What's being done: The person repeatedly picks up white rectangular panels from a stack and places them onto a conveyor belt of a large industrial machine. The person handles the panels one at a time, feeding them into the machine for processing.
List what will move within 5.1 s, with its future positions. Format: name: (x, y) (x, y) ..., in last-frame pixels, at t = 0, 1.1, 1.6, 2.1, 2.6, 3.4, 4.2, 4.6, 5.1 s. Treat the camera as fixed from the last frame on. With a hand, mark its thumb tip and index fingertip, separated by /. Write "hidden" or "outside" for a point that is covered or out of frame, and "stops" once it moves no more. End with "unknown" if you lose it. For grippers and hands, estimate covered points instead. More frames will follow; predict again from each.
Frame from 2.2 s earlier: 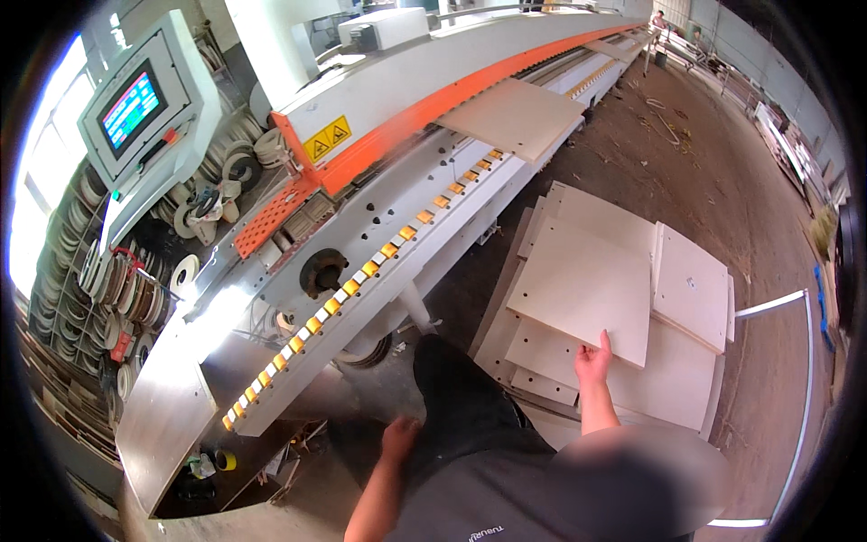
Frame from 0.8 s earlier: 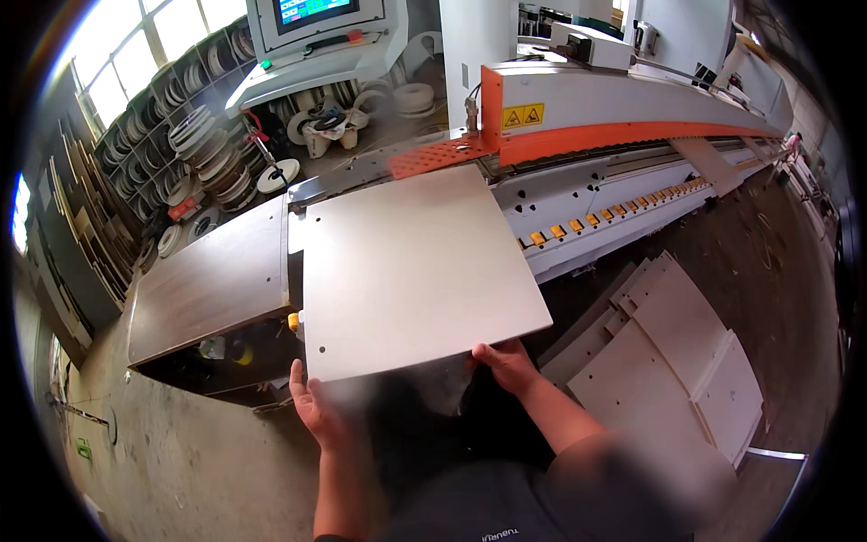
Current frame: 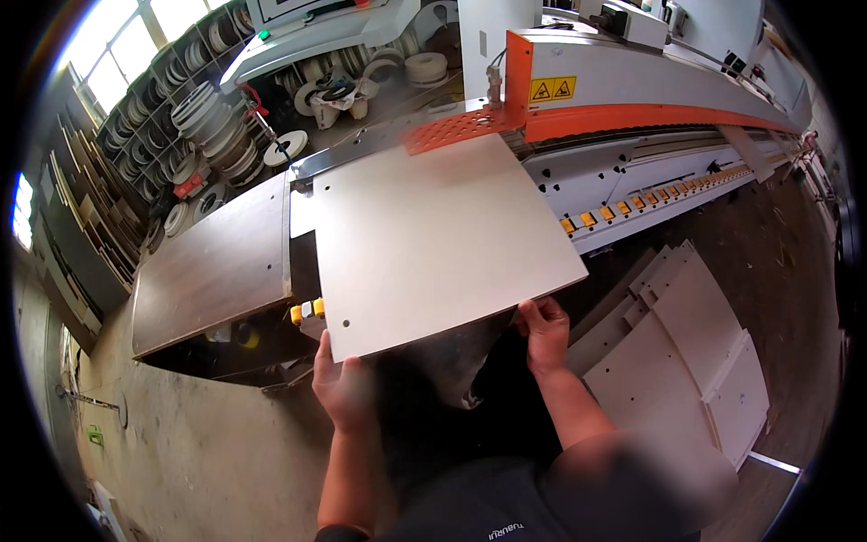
white square panel with two holes: (436, 244) (748, 154) stops
white square panel with label: (738, 400) (738, 400) (746, 401) (741, 396) (739, 399) (687, 391) (519, 324) (454, 309) (439, 227)
left hand: (352, 354)/(329, 329) (463, 388)/(459, 379) (468, 404)/(462, 398) (474, 401)/(466, 398) (471, 398)/(465, 393) (477, 400)/(475, 392) (432, 430)/(435, 412) (320, 381)/(323, 353) (352, 340)/(333, 313)
right hand: (523, 299)/(525, 310) (684, 395)/(673, 395) (711, 407)/(704, 411) (701, 418)/(696, 414) (700, 418)/(695, 418) (673, 444)/(670, 434) (556, 380)/(540, 354) (488, 354)/(482, 325) (480, 301)/(479, 305)

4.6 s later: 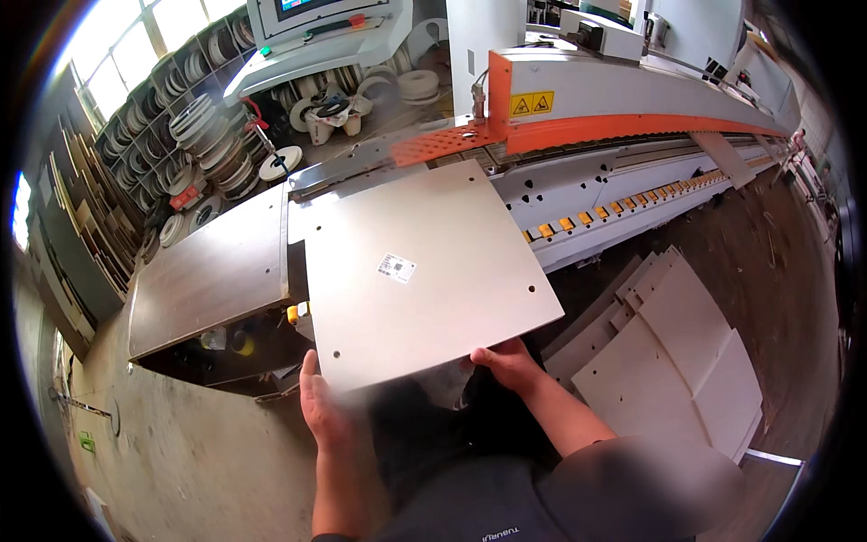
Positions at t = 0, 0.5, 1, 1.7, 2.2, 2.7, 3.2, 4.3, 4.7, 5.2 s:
white square panel with label: (427, 271) (415, 213) (454, 214) (717, 179) stops
white square panel with two holes: (729, 397) (729, 397) (729, 397) (729, 397) (728, 394) (708, 402) (683, 399) (578, 319) (454, 305) (394, 262)
left hand: (314, 376)/(317, 352) (345, 337)/(327, 313) (393, 330)/(372, 304) (449, 378)/(448, 372) (435, 403)/(433, 398) (448, 404)/(444, 398) (446, 403)/(443, 396) (491, 428)/(498, 417) (385, 428)/(394, 414) (333, 386)/(312, 356)
right hand: (473, 352)/(467, 325) (465, 302)/(464, 306) (525, 279)/(525, 294) (666, 393)/(658, 393) (698, 409)/(691, 411) (669, 415)/(664, 413) (672, 445)/(666, 438) (602, 403)/(586, 385) (520, 397)/(509, 368) (461, 339)/(462, 327)

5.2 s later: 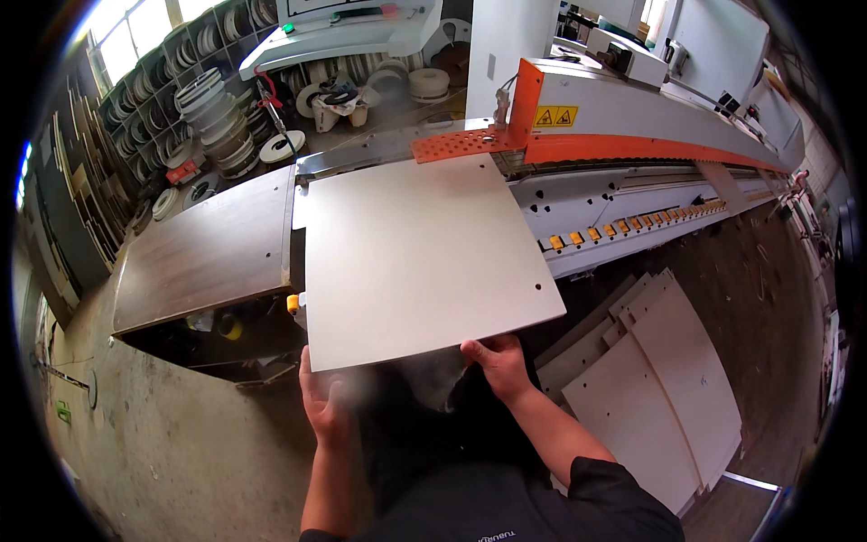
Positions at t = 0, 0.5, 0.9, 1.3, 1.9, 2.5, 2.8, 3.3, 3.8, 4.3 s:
white square panel with two holes: (423, 260) (445, 240) (518, 240) (753, 194) stops
long white panel with label: (688, 373) (688, 373) (688, 373) (688, 373) (696, 372) (681, 387) (677, 389) (682, 398) (674, 408) (664, 400)
left hand: (332, 381)/(310, 348) (346, 352)/(329, 325) (393, 342)/(379, 312) (446, 365)/(446, 352) (451, 406)/(450, 402) (454, 403)/(449, 401) (452, 402)/(450, 400) (454, 396)/(453, 391) (464, 389)/(464, 391) (456, 394)/(455, 385)
right hand: (466, 344)/(467, 331) (483, 318)/(484, 316) (536, 299)/(533, 308) (587, 339)/(594, 333) (636, 377)/(665, 372) (618, 422)/(645, 411) (615, 429)/(636, 420) (595, 383)/(621, 371) (589, 430)/(612, 417) (606, 448)/(593, 438)

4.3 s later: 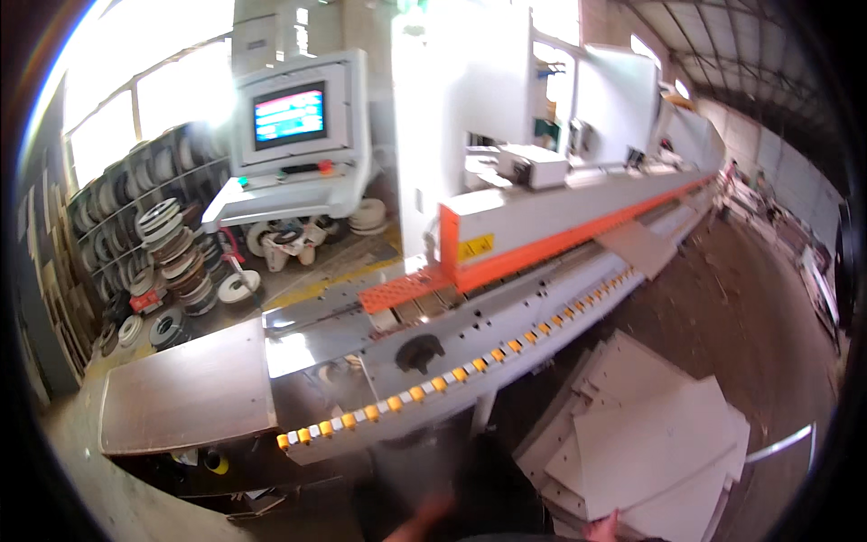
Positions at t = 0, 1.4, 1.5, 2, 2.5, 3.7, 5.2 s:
long white panel with label: (657, 447) (620, 452) (606, 460) (545, 451) (444, 436) (351, 387) (624, 301)
left hand: (457, 504)/(454, 497) (528, 522)/(538, 512) (510, 522)/(519, 513) (370, 522)/(389, 513) (297, 513)/(307, 492) (275, 470)/(293, 476) (462, 509)/(464, 512)
right hand: (616, 507)/(601, 505) (666, 512)/(653, 500) (672, 511)/(660, 501) (658, 494)/(645, 484) (581, 466)/(563, 455) (465, 412)/(461, 419) (612, 524)/(600, 526)

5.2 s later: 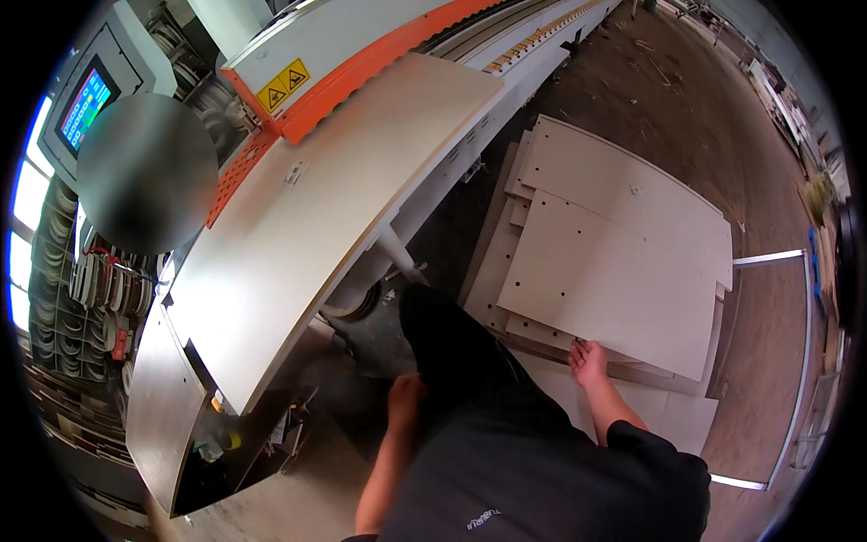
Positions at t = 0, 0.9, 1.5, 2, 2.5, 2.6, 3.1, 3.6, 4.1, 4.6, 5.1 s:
long white panel with drilled holes: (610, 291) (589, 292) (580, 304) (558, 303) (418, 307) (383, 317) (226, 382) (201, 380) (188, 350) (199, 332) (223, 289)
left hand: (417, 377)/(422, 377) (489, 350)/(498, 347) (510, 331)/(516, 326) (490, 382)/(495, 360) (374, 428)/(379, 410) (353, 441)/(355, 423) (238, 494)/(232, 467) (252, 470)/(263, 457) (229, 443)/(246, 441) (241, 421)/(263, 422) (275, 358)/(303, 361)
right hand: (592, 337)/(580, 340) (580, 348)/(569, 355) (636, 383)/(623, 378) (643, 392)/(632, 375) (588, 335)/(557, 311) (558, 327)/(527, 307) (393, 363)/(376, 351) (359, 335)/(362, 335) (326, 308)/(334, 315) (354, 268)/(361, 278) (454, 288)/(451, 292)

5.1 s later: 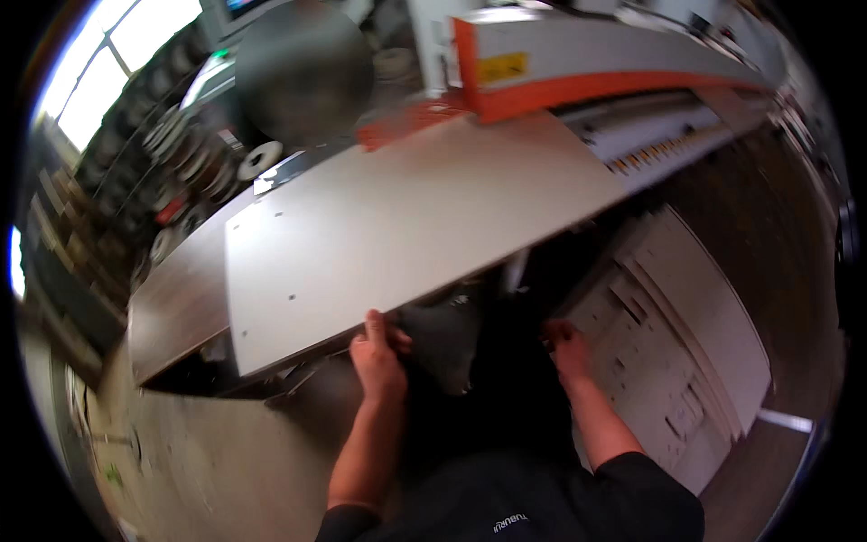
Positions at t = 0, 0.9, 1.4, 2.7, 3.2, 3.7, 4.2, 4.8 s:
long white panel with drilled holes: (413, 224) (745, 126) stops
small narrow white panel: (639, 386) (630, 404) (629, 387) (423, 287) (355, 189) (364, 168) (365, 171) (393, 158)
left hand: (369, 311)/(394, 327) (454, 382)/(453, 382) (462, 386)/(460, 382) (347, 371)/(324, 343) (301, 251)/(292, 227) (310, 211)/(304, 193) (308, 251)/(303, 214) (340, 238)/(331, 199)
right hand: (550, 324)/(543, 325) (631, 440)/(667, 414) (623, 433)/(654, 410) (502, 400)/(508, 370) (499, 392)/(504, 370) (496, 386)/(500, 367) stops

